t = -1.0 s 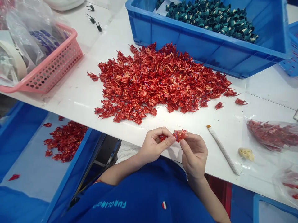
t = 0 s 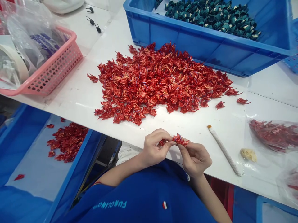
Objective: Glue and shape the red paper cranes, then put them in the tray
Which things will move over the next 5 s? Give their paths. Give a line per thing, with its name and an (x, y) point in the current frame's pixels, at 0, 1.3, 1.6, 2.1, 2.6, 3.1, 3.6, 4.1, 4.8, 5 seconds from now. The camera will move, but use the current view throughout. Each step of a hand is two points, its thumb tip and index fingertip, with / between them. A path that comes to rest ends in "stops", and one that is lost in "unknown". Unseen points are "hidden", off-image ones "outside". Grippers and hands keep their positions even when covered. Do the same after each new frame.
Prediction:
red paper crane: (180, 140) hidden (162, 135) hidden hidden hidden hidden hidden hidden hidden
red paper crane: hidden (186, 113) (185, 125) (177, 133) (180, 139) (183, 140) (182, 141) (178, 145) (150, 130) (155, 133)
left hand: (176, 140)/(173, 142) (166, 130)/(164, 127) (177, 135)/(174, 132) (179, 136)/(175, 135) (178, 132)/(173, 139) (181, 140)/(174, 145) (179, 144)/(176, 145) (172, 145)/(174, 147) (150, 130)/(147, 124) (155, 130)/(154, 130)
right hand: (178, 145)/(182, 144) (189, 116)/(187, 115) (187, 129)/(186, 128) (182, 143)/(185, 134) (182, 143)/(185, 142) (182, 145)/(187, 144) (180, 145)/(183, 143) (176, 149)/(187, 144) (174, 132)/(168, 128) (179, 133)/(178, 129)

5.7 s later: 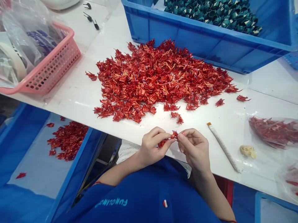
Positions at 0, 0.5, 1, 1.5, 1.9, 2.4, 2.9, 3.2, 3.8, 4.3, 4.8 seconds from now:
red paper crane: (162, 143) (157, 137) (157, 140) (157, 141) (154, 140) (150, 139) hidden hidden hidden hidden hidden
red paper crane: (174, 135) (175, 135) (175, 134) (175, 134) (176, 138) (165, 133) (44, 139) hidden hidden hidden hidden
red paper crane: (180, 120) (180, 120) (180, 120) (180, 120) (180, 120) (180, 120) (178, 125) (177, 130) (171, 142) (175, 136) (172, 135)
left hand: (175, 140)/(173, 140) (172, 134)/(167, 141) (175, 138)/(169, 142) (171, 137)/(168, 142) (173, 141)/(171, 143) (162, 136)/(159, 140) (65, 126)/(51, 134) (62, 128)/(56, 128) (173, 145)/(166, 140) (175, 141)/(167, 139) (176, 140)/(168, 139)
right hand: (179, 134)/(181, 136) (177, 139)/(178, 138) (175, 139)/(177, 137) (174, 139)/(177, 138) (174, 143)/(183, 141) (179, 133)/(185, 127) (184, 127)/(179, 126) (184, 134)/(178, 131) (179, 143)/(170, 143) (177, 141)/(179, 138) (174, 141)/(173, 138)

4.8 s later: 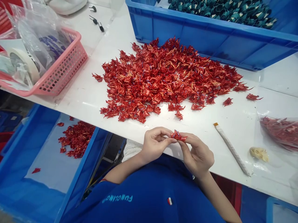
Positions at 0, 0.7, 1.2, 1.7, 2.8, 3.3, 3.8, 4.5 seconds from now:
red paper crane: (177, 136) (176, 137) (164, 129) (161, 134) (162, 139) hidden hidden hidden
red paper crane: (179, 116) (179, 116) (178, 117) (175, 131) (179, 137) (178, 136) (163, 129) (155, 129)
left hand: (181, 141)/(173, 140) (174, 140)/(172, 143) (167, 132)/(162, 123) (175, 134)/(170, 135) (179, 139)/(173, 142) (176, 139)/(175, 143) (163, 128)/(156, 124) (168, 126)/(164, 129)
right hand: (179, 142)/(178, 139) (175, 141)/(187, 137) (180, 125)/(173, 122) (181, 142)/(172, 139) (180, 143)/(181, 141) (177, 141)/(197, 139) (179, 110)/(179, 107) (173, 138)/(171, 139)

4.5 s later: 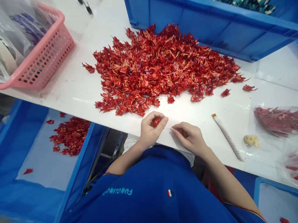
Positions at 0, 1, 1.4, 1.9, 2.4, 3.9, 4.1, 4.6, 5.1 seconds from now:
red paper crane: hidden hidden (170, 107) (184, 128) (187, 125) (173, 124) (171, 125) (166, 125) (167, 127)
red paper crane: hidden hidden hidden (196, 99) (196, 99) (196, 98) (196, 99) (187, 122) (186, 123)
left hand: (170, 118)/(164, 121) (141, 132)/(144, 129) (145, 134)/(149, 130) (180, 138)/(177, 140) (186, 126)/(179, 132) (172, 120)/(164, 124) (171, 120)/(170, 114) (184, 127)/(179, 124) (187, 125)/(179, 129)
right hand: (174, 131)/(172, 131) (176, 111)/(178, 110) (168, 110)/(171, 108) (187, 133)/(191, 124) (186, 131)/(189, 124) (198, 103)/(196, 98) (196, 101)/(194, 100) (188, 118)/(179, 117) (187, 126)/(190, 124)

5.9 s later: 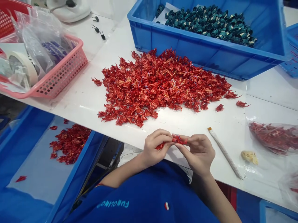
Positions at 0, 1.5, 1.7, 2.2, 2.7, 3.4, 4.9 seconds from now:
bunch of red paper cranes: (136, 111) (140, 115) (155, 121) (182, 128) (187, 126) stops
left hand: (174, 140)/(174, 144) (144, 133)/(130, 105) (156, 139)/(146, 110) (175, 147)/(169, 120) (179, 150)/(178, 136) (186, 150)/(186, 143) (190, 151)/(178, 152)
right hand: (175, 145)/(186, 142) (146, 120)/(150, 102) (159, 126)/(165, 108) (201, 141)/(203, 144) (191, 148)/(189, 145) (193, 150)/(189, 155) (186, 151)/(188, 150)

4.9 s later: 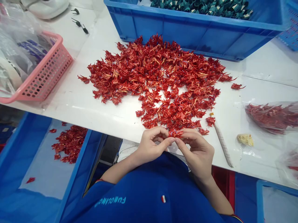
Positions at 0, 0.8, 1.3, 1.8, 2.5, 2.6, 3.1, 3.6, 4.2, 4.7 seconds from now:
red paper crane: (175, 133) (181, 140) (181, 140) outside hidden hidden hidden hidden hidden hidden
red paper crane: hidden hidden hidden (167, 139) (169, 131) (170, 132) (171, 139) (176, 148) (178, 136) (177, 134)
left hand: (178, 138)/(169, 141) (177, 143)/(177, 146) (185, 146)/(177, 145) (165, 140)/(169, 139) (170, 137)/(171, 127) (170, 138)/(170, 128) (173, 132)/(173, 146) (178, 146)/(172, 143) (178, 141)/(169, 141) (180, 143)/(169, 139)
right hand: (176, 138)/(177, 138) (180, 143)/(195, 140) (194, 140)/(197, 128) outside (177, 138)/(176, 129) (175, 138)/(173, 129) (173, 142)/(174, 143) (180, 135)/(177, 138) (182, 138)/(183, 135) (178, 139)/(180, 138)

